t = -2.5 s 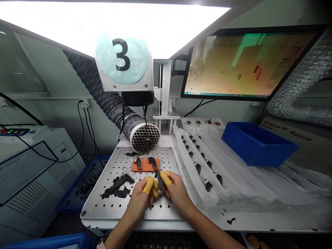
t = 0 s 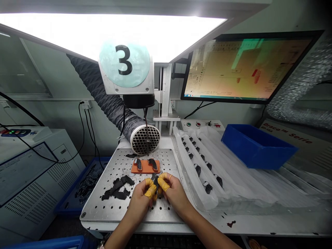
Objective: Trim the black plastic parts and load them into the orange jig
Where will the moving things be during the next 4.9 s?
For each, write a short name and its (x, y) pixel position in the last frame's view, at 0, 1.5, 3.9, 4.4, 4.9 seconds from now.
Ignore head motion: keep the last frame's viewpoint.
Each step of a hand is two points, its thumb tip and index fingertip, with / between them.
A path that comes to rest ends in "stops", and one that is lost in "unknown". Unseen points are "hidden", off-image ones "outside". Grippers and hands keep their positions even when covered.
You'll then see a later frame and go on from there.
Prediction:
black curved plastic part: (156, 181) (157, 183) (163, 180) (163, 182) (160, 176)
black curved plastic part with white pattern: (139, 164) (139, 164) (137, 162) (145, 174) (154, 189)
left hand: (158, 185)/(155, 193) (158, 187)/(157, 195) (138, 163)/(137, 166) (139, 161)/(135, 161) (152, 174)/(151, 181)
right hand: (157, 178)/(159, 183) (159, 179)/(162, 184) (164, 174)/(166, 180) (163, 177)/(165, 181) (163, 174)/(162, 178)

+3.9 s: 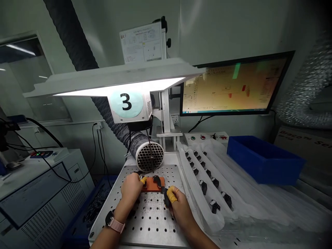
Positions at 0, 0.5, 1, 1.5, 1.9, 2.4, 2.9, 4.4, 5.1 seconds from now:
black curved plastic part: (166, 197) (165, 199) (162, 193) (142, 179) stops
black curved plastic part with white pattern: (141, 178) (149, 191) (158, 208) (158, 208) (158, 208) (158, 208) (158, 205) (160, 200) (150, 145)
left hand: (143, 179)/(141, 183) (143, 178)/(140, 178) (156, 191)/(155, 198) (144, 179)/(142, 170) (141, 180)/(137, 179) (143, 182)/(141, 184) (143, 182)/(140, 187) (122, 181)/(123, 179) (132, 200)/(132, 193)
right hand: (166, 191)/(169, 197) (166, 193)/(168, 198) (165, 190)/(165, 195) (163, 200)/(160, 198) (165, 200)/(162, 203) (164, 199)/(161, 202) (158, 206)/(158, 197) (162, 197)/(161, 198) (154, 147)/(155, 147)

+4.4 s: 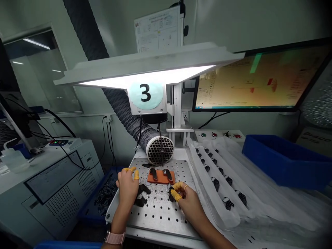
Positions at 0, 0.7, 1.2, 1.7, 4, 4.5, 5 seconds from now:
black curved plastic part with white pattern: (172, 194) (170, 139) (158, 116) (161, 117) (133, 163) hidden hidden
black curved plastic part: hidden (144, 190) (145, 192) (147, 195) hidden (165, 189) (163, 190)
left hand: (134, 173)/(134, 171) (143, 191)/(143, 185) (144, 193)/(144, 192) (152, 195)/(152, 192) unknown
right hand: (173, 191)/(172, 192) (174, 141)/(174, 141) (167, 122)/(171, 115) (171, 120)/(175, 115) (141, 157)/(138, 157) (92, 196)/(93, 193) (149, 197)/(146, 193)

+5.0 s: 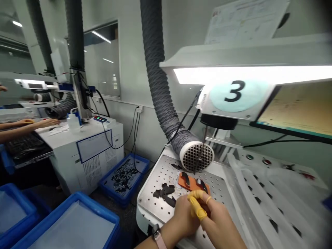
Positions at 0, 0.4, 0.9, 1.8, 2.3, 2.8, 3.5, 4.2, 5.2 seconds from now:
black curved plastic part: (201, 203) (200, 203) (210, 207) (210, 206) (203, 203) (211, 206) (220, 208) stops
left hand: (207, 207)/(209, 205) (200, 202)/(197, 187) (204, 203)/(200, 200) (217, 217)/(206, 216) unknown
right hand: (193, 206)/(187, 199) (206, 208)/(205, 208) (216, 204)/(216, 210) (211, 208)/(211, 212) (203, 205)/(205, 212) (214, 207)/(214, 213) (226, 209)/(222, 212) (221, 206)/(218, 208) (222, 206)/(218, 209)

